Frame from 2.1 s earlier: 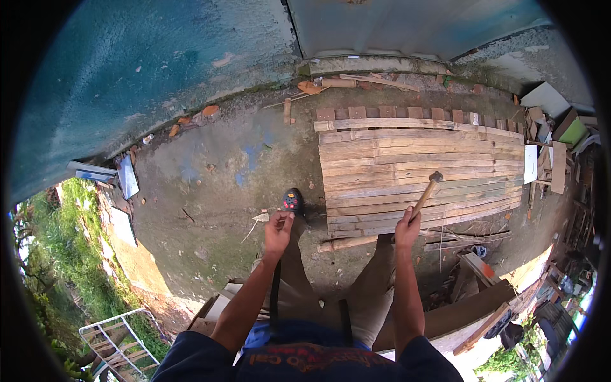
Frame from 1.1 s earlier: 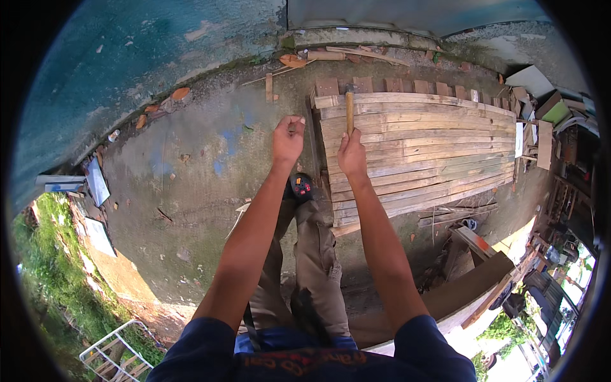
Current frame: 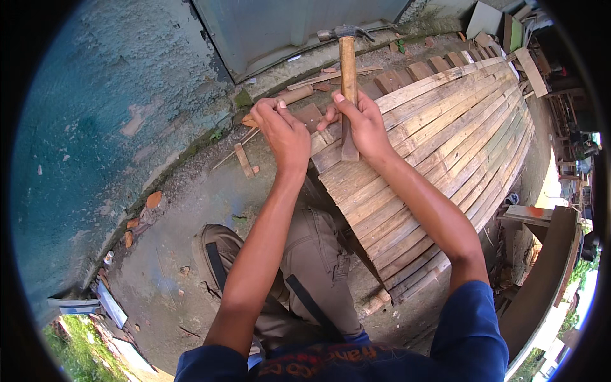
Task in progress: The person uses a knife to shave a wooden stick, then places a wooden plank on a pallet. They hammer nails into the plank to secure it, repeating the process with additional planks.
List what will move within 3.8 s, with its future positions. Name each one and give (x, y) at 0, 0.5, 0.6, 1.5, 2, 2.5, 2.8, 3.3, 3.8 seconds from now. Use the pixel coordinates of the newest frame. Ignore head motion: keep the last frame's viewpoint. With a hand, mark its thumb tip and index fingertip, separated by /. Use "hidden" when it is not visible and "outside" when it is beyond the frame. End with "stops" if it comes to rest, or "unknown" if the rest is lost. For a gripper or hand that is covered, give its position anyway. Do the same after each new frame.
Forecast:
claw hammer with wooden handle: (348, 81) (327, 82) (329, 83) (337, 85) (350, 85) (340, 86) (345, 82) (355, 97) (355, 97)
left hand: (281, 104)/(279, 105) (278, 98)/(276, 96) (280, 97)/(277, 95) (301, 132)/(300, 127) (309, 134)/(305, 132) (307, 131)/(303, 132) (312, 134)/(307, 133) (313, 130)/(307, 129) (307, 130)/(302, 131)
right hand: (336, 91)/(331, 98) (319, 113)/(326, 111) (320, 113)/(325, 111) (325, 100)/(325, 107) (339, 87)/(331, 97) (329, 97)/(326, 109) (335, 93)/(328, 100) (359, 129)/(347, 123) (354, 118)/(344, 117)

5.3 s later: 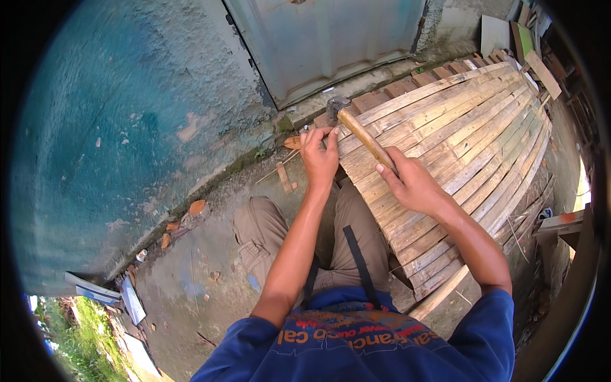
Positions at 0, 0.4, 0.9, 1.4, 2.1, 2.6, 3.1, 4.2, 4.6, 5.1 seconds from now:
claw hammer with wooden handle: (366, 140) (368, 135) (369, 133) (367, 142) (370, 132) (367, 141) (387, 130) (365, 138) (376, 131) (372, 137)
left hand: (335, 131)/(332, 130) (336, 131)/(332, 131) (337, 131)/(332, 131) (338, 131)/(333, 130) (338, 131)/(333, 131) (339, 131)/(333, 131) (338, 143)/(334, 128) stops

